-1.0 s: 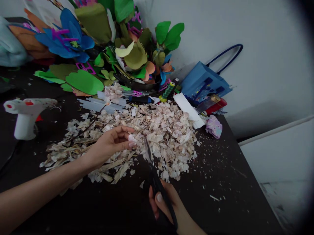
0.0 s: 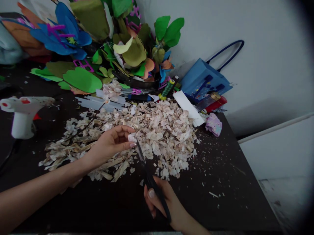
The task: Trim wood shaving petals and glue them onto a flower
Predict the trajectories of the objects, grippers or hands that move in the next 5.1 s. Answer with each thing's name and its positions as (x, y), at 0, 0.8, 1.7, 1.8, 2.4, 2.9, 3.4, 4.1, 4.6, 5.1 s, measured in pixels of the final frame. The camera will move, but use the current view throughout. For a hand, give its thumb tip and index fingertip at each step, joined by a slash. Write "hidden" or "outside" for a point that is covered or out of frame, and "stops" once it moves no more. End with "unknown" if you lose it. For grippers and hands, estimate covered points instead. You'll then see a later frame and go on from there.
black-handled scissors: (149, 177) (153, 177) (151, 177) (151, 177) (153, 179) (161, 138) (155, 131) (160, 132) (157, 169) (149, 177)
pale wood shaving petal: (132, 138) (133, 138) (132, 138) (132, 138) (133, 140) (135, 150) (136, 153) (137, 147) (137, 139) (136, 136)
left hand: (136, 144)/(134, 134) (137, 143)/(136, 135) (135, 143)/(136, 134) (135, 143)/(135, 134) (134, 144)/(136, 136) (135, 153)/(142, 137) (137, 156)/(143, 142) (136, 146)/(138, 139) (134, 140)/(134, 132) (133, 137)/(133, 130)
right hand: (146, 190)/(146, 197) (150, 189)/(152, 196) (148, 191)/(153, 198) (148, 190)/(153, 198) (153, 195)/(154, 199) (146, 159)/(153, 154) (138, 150)/(143, 144) (141, 147)/(147, 142) (160, 190)/(152, 187) (151, 201)/(148, 196)

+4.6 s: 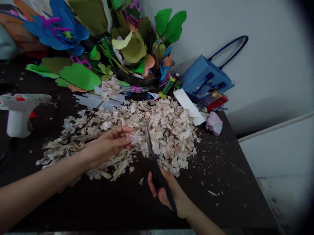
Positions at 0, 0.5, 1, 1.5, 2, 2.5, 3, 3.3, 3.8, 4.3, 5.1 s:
black-handled scissors: (156, 168) (149, 176) (148, 173) (149, 173) (149, 172) (149, 172) (149, 172) (149, 172) (151, 175) (153, 178) (153, 178)
pale wood shaving petal: (136, 138) (135, 135) (134, 137) (134, 138) (135, 139) (134, 138) (134, 138) (133, 138) (133, 141) (132, 145) (129, 148)
left hand: (133, 139)/(134, 131) (132, 136)/(132, 129) (133, 138)/(132, 132) (134, 139)/(134, 130) (136, 140)/(135, 132) (136, 140)/(134, 133) (134, 139)/(134, 132) (134, 139)/(134, 131) (133, 142)/(135, 133) (131, 148)/(136, 138) (128, 151)/(135, 141)
right hand: (160, 191)/(151, 187) (150, 202)/(148, 195) (149, 195)/(145, 191) (152, 195)/(148, 192) (151, 193)/(147, 191) (150, 192)/(147, 191) (146, 192)/(147, 191) (148, 193)/(148, 192) (151, 197)/(153, 196) (158, 199)/(156, 199) (151, 201)/(158, 200)

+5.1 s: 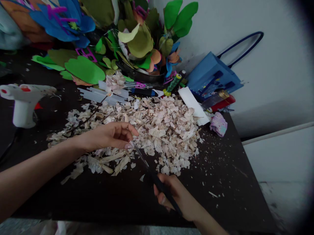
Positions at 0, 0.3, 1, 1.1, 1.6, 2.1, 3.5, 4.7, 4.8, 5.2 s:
black-handled scissors: (154, 176) (153, 175) (155, 172) (156, 172) (156, 172) (150, 163) (145, 167) stops
pale wood shaving petal: (132, 144) (132, 143) (133, 138) (133, 138) (134, 137) (134, 136) (135, 144) (120, 143) (118, 144) (109, 140)
left hand: (131, 147)/(138, 137) (131, 147)/(138, 137) (132, 144)/(137, 134) (132, 143)/(138, 132) (133, 137)/(136, 129) (134, 141)/(138, 130) (135, 147)/(142, 131) (119, 142)/(126, 126) (118, 142)/(125, 126) (109, 137)/(118, 126)
right hand: (153, 198)/(159, 198) (155, 194)/(157, 197) (150, 189)/(156, 187) (151, 190)/(155, 189) (153, 192)/(155, 189) (155, 179)/(155, 174) (131, 149)/(139, 150) (111, 146)/(124, 143) (110, 146)/(123, 143) (106, 139)/(116, 141)

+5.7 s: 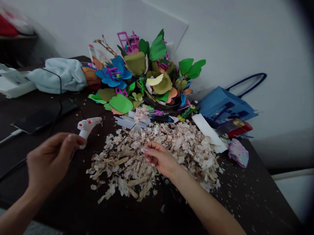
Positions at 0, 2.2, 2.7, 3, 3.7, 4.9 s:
pale wood shaving petal: (144, 149) (131, 128) (132, 128) (132, 129) (133, 129) (134, 130)
white hot glue gun: (88, 127) (94, 143) (95, 144) (94, 143) (96, 143) (100, 145)
left hand: (82, 137)/(82, 141) (94, 157)/(96, 151) (94, 159)/(97, 152) (94, 159)/(96, 151) (96, 158)/(97, 150) (101, 159)/(104, 147)
right hand: (143, 150)/(147, 151) (131, 127)/(134, 131) (131, 128)/(135, 131) (132, 128)/(134, 131) (132, 129)/(135, 132) (133, 130)/(137, 133)

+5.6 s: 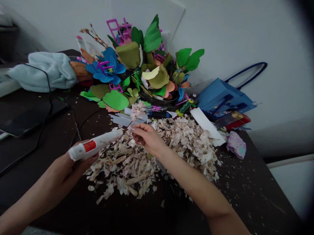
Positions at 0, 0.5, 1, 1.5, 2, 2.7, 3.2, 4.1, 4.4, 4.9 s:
pale wood shaving petal: (130, 128) (130, 129) (130, 133) (148, 137) (171, 130) (146, 116) (138, 115) (135, 117) stops
white hot glue gun: (95, 145) (95, 145) (84, 133) (77, 131) stops
left hand: (94, 160)/(99, 147) (95, 161)/(98, 148) (88, 144)/(85, 136) (85, 139)/(76, 133) (97, 140)/(89, 124) (133, 121)/(130, 119) (135, 123)/(132, 122) stops
right hand: (130, 129)/(133, 132) (130, 129)/(134, 133) (131, 134)/(136, 135) (150, 138)/(153, 139) (171, 131)/(174, 133) (144, 116)/(148, 120) (138, 116)/(140, 119) (137, 119)/(138, 121) stops

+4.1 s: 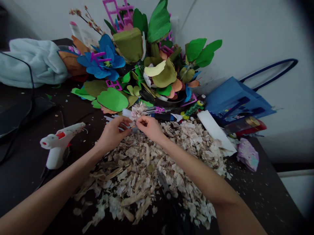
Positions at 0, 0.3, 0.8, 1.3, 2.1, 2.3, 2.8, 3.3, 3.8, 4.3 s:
right hand: (137, 124)/(138, 127) (137, 124)/(137, 127) (135, 125)/(137, 128) (134, 124)/(136, 128) (135, 120)/(137, 127) (134, 118)/(136, 126) (135, 114)/(135, 125) (136, 114)/(135, 123) (135, 112)/(135, 123) (141, 113)/(139, 122)

